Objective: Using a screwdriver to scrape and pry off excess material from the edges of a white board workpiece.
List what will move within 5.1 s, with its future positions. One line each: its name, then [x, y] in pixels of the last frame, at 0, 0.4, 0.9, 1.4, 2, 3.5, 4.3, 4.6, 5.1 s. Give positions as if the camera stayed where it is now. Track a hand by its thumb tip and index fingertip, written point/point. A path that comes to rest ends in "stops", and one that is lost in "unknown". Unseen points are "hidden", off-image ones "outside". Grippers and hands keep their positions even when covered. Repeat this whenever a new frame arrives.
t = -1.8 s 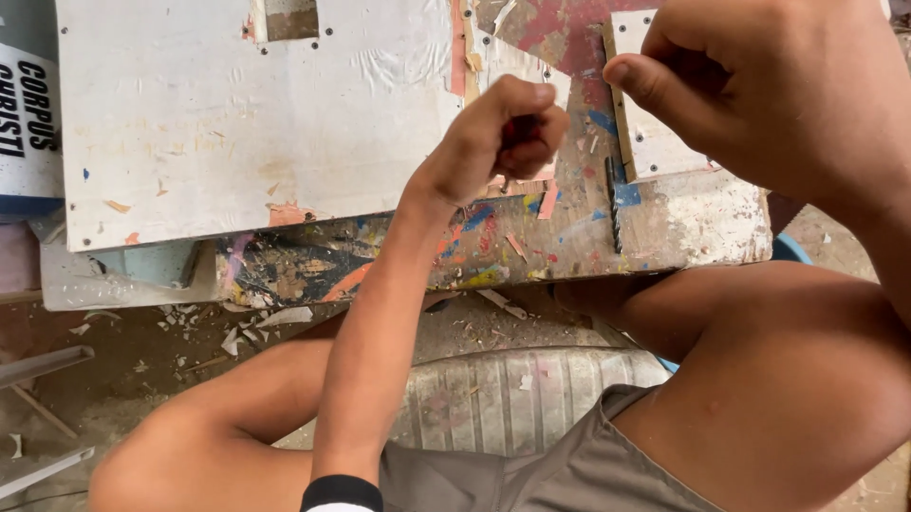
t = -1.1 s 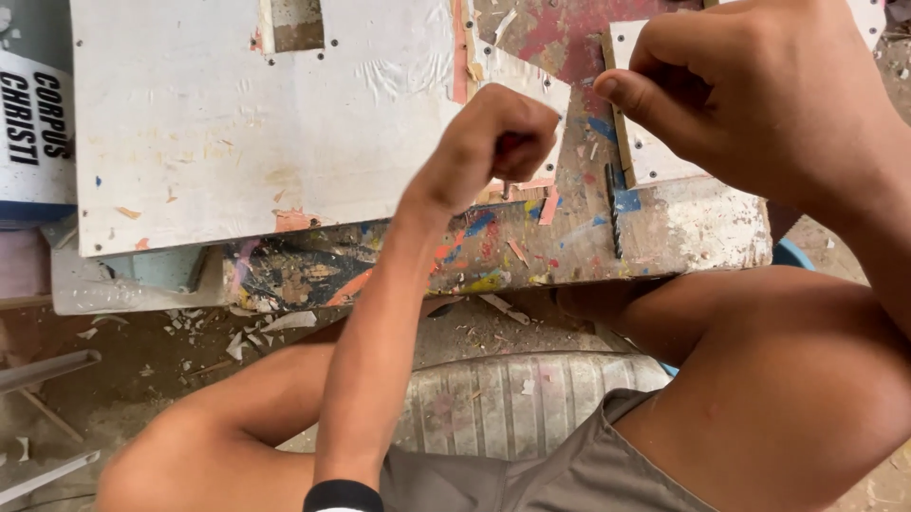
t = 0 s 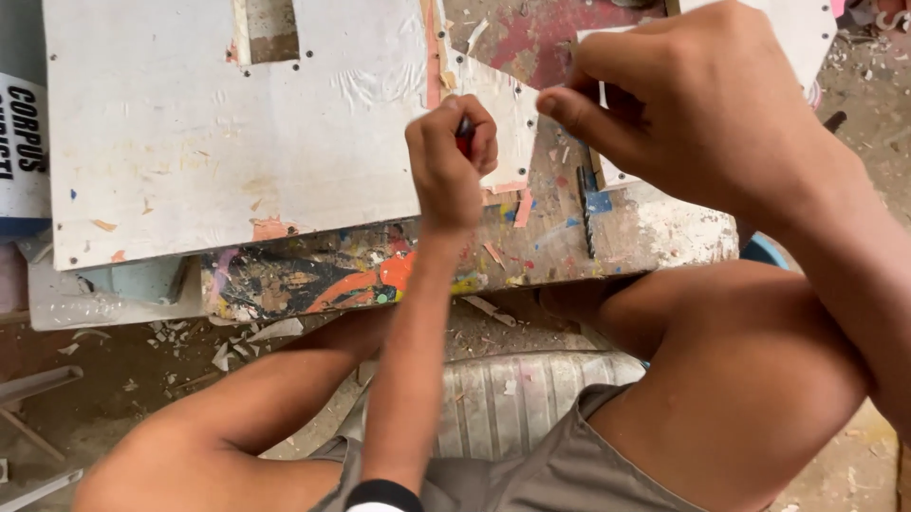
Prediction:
red-handled screwdriver: [464, 134] [464, 152] [472, 187] [472, 182] [485, 190] [505, 180] [478, 190] [466, 194] [484, 195]
left hand: [456, 109]/[481, 158] [454, 100]/[472, 153] [460, 152]/[500, 156] [428, 168]/[436, 154] [379, 159]/[399, 161] [348, 142]/[368, 144] stops
right hand: [552, 97]/[621, 107] [511, 159]/[451, 104] [467, 155]/[502, 152] [487, 128]/[513, 147] [486, 187]/[532, 179] [528, 152]/[551, 147] [476, 186]/[542, 195] [517, 151]/[533, 171] [535, 173]/[546, 198]

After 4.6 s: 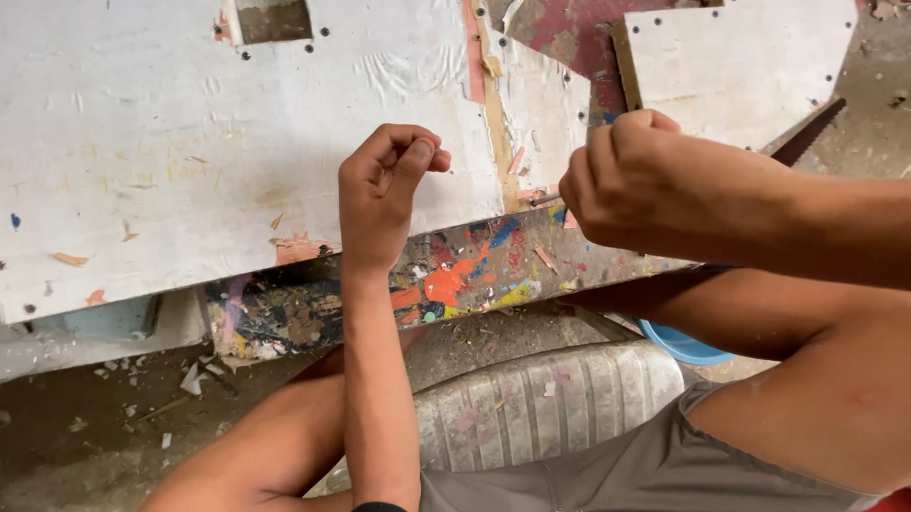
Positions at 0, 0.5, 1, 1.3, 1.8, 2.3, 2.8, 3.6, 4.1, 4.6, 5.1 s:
red-handled screwdriver: [555, 199] [557, 197] [564, 197] [610, 157] [715, 227] [744, 239] [729, 243] [725, 254] [714, 261] stops
large white cut-out board: [407, 74] [407, 74] [407, 74] [407, 74] [408, 70] [402, 98] [411, 112] stops
left hand: [424, 144]/[439, 147] [418, 137]/[436, 142] [418, 135]/[438, 140] [431, 149]/[445, 155] [582, 61]/[578, 46] [570, 85]/[548, 101] [680, 349]/[662, 309] [515, 258]/[497, 136] [520, 262]/[493, 134] [547, 257]/[500, 133] [541, 252]/[502, 131]
right hand: [626, 153]/[637, 174] [621, 173]/[632, 201] [596, 184]/[635, 195] [629, 151]/[675, 166] [704, 234]/[747, 267] [733, 249]/[749, 248] [730, 258]/[747, 253] [723, 269]/[743, 259] [713, 277]/[731, 264] [713, 283]/[733, 267] [722, 286]/[728, 253]

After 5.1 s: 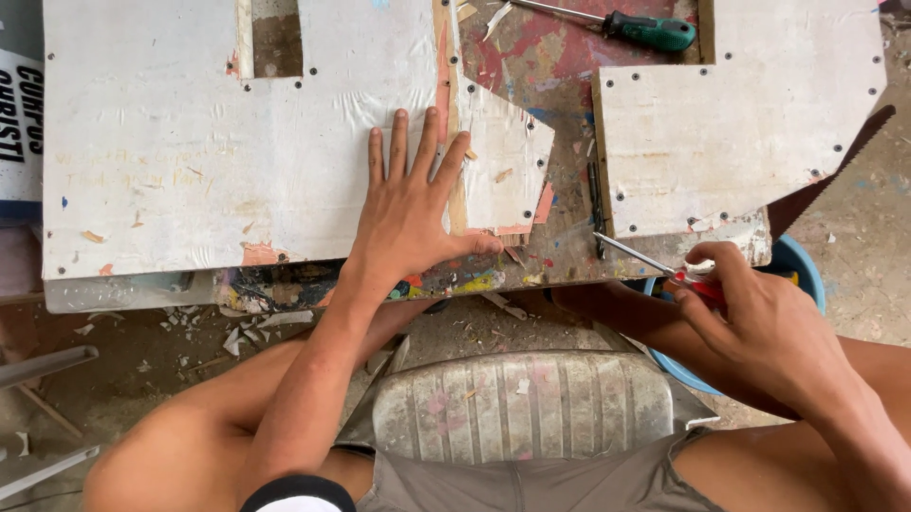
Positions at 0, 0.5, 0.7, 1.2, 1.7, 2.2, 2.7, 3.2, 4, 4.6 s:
red-handled screwdriver: [678, 276] [637, 260] [630, 225] [600, 223] [559, 188] [546, 162] [563, 180] [543, 191] [561, 168] [558, 197]
left hand: [500, 248]/[465, 131] [525, 207]/[469, 129] [528, 193]/[463, 131] [506, 179]/[466, 131] [507, 180]/[468, 132] [507, 180]/[466, 132] [508, 179]/[467, 131] [509, 179]/[466, 131] [508, 175]/[466, 131] [524, 216]/[529, 221]
right hand: [683, 297]/[699, 264] [673, 288]/[664, 266] [649, 248]/[673, 217] [624, 242]/[643, 216] [546, 191]/[537, 163] [531, 150]/[516, 146] [573, 159]/[562, 151] [575, 175]/[545, 201] [563, 127]/[579, 181] [565, 126]/[540, 153]

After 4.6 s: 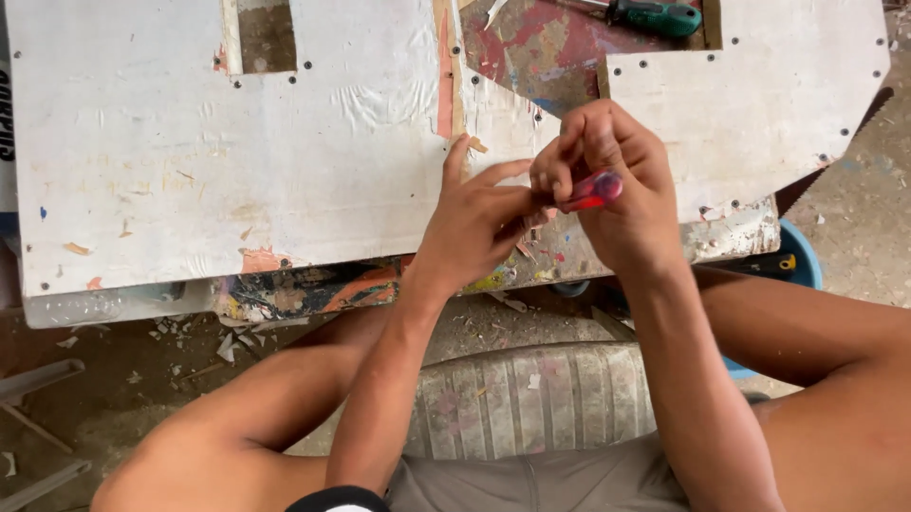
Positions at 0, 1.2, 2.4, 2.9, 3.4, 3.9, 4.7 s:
red-handled screwdriver: [581, 195] [595, 169] [589, 167] [611, 172] [598, 170] [577, 165] [556, 177]
left hand: [540, 214]/[545, 219] [562, 212]/[575, 184] [573, 201]/[541, 204] [592, 220]/[581, 130] [551, 204]/[569, 202] [559, 204]/[540, 203] [558, 205]/[542, 209]
right hand: [598, 122]/[567, 151] [580, 187]/[587, 152] [604, 172]/[584, 116] [591, 174]/[597, 120] [583, 177]/[572, 132] [578, 187]/[582, 125] [599, 171]/[568, 131]

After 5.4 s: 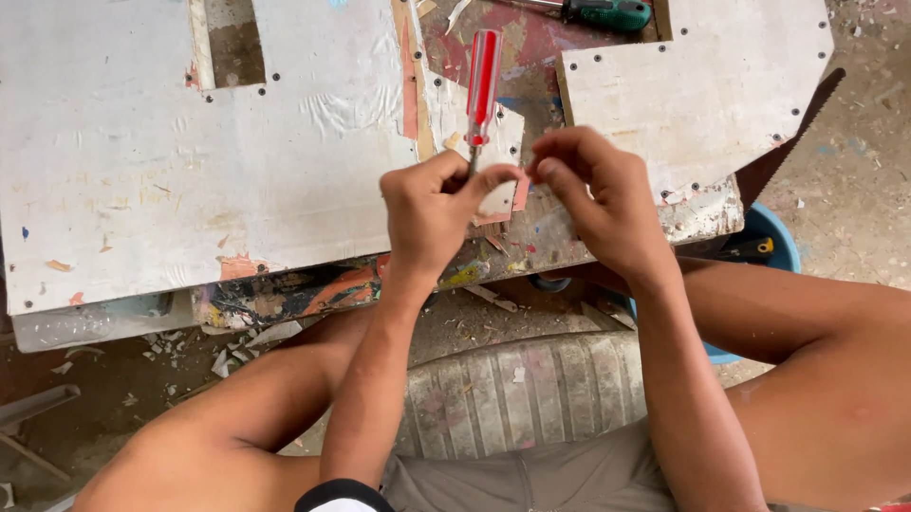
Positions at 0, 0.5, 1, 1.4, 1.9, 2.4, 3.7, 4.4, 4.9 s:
red-handled screwdriver: [480, 114] [430, 118] [427, 119] [437, 120] [437, 123] [441, 125] [450, 127] [435, 119] [433, 117]
small black screw: hidden hidden hidden hidden hidden [490, 302] hidden [533, 137] hidden
left hand: [512, 166]/[471, 206] [453, 130]/[455, 176] [446, 132]/[455, 171] [454, 136]/[460, 176] [452, 137]/[461, 177] [455, 141]/[461, 177] [464, 144]/[468, 181] [468, 151]/[475, 163] [463, 148]/[466, 168]
right hand: [544, 166]/[531, 149] [507, 208]/[503, 201] [472, 276]/[470, 274] [482, 272]/[478, 271] [478, 273]/[472, 269] [486, 303]/[489, 308] [502, 260]/[501, 259] [556, 150]/[557, 141] [497, 187]/[503, 176]

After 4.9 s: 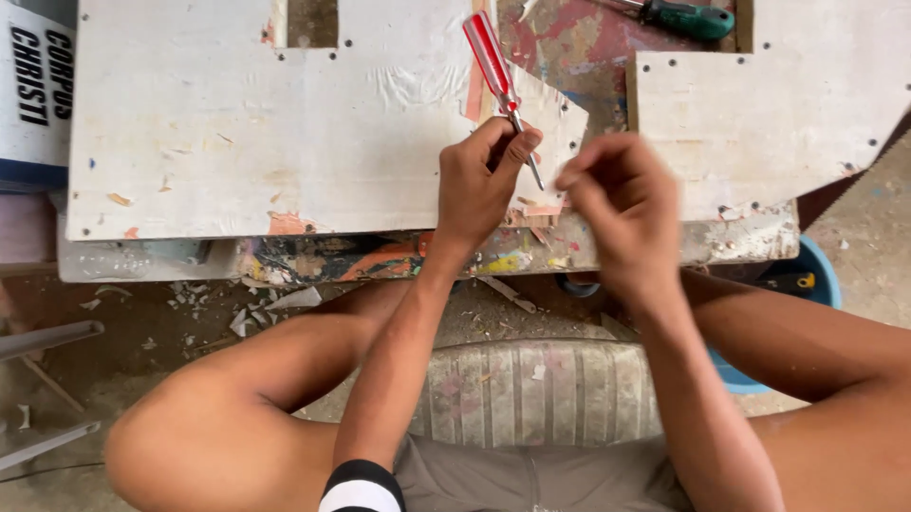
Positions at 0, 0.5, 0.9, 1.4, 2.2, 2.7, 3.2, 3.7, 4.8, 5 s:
red-handled screwdriver: [505, 97] [512, 101] [513, 101] [505, 94] [570, 144] [590, 145] [608, 157] [613, 152] [637, 158] [682, 148]
left hand: [531, 131]/[528, 153] [542, 137]/[532, 157] [540, 134]/[530, 155] [533, 129]/[541, 119] [582, 172]/[567, 188] [591, 187]/[564, 191] [568, 187]/[584, 182] [570, 190]/[587, 172] [574, 194]/[581, 157] [566, 187]/[570, 142]
right hand: [562, 173]/[570, 163] [474, 237]/[445, 232] [477, 232]/[453, 234] [618, 157]/[600, 150] [648, 138]/[635, 140] [625, 149]/[626, 85] [590, 152]/[646, 134] [594, 159]/[635, 123] [620, 150]/[651, 123] [671, 130]/[698, 115]

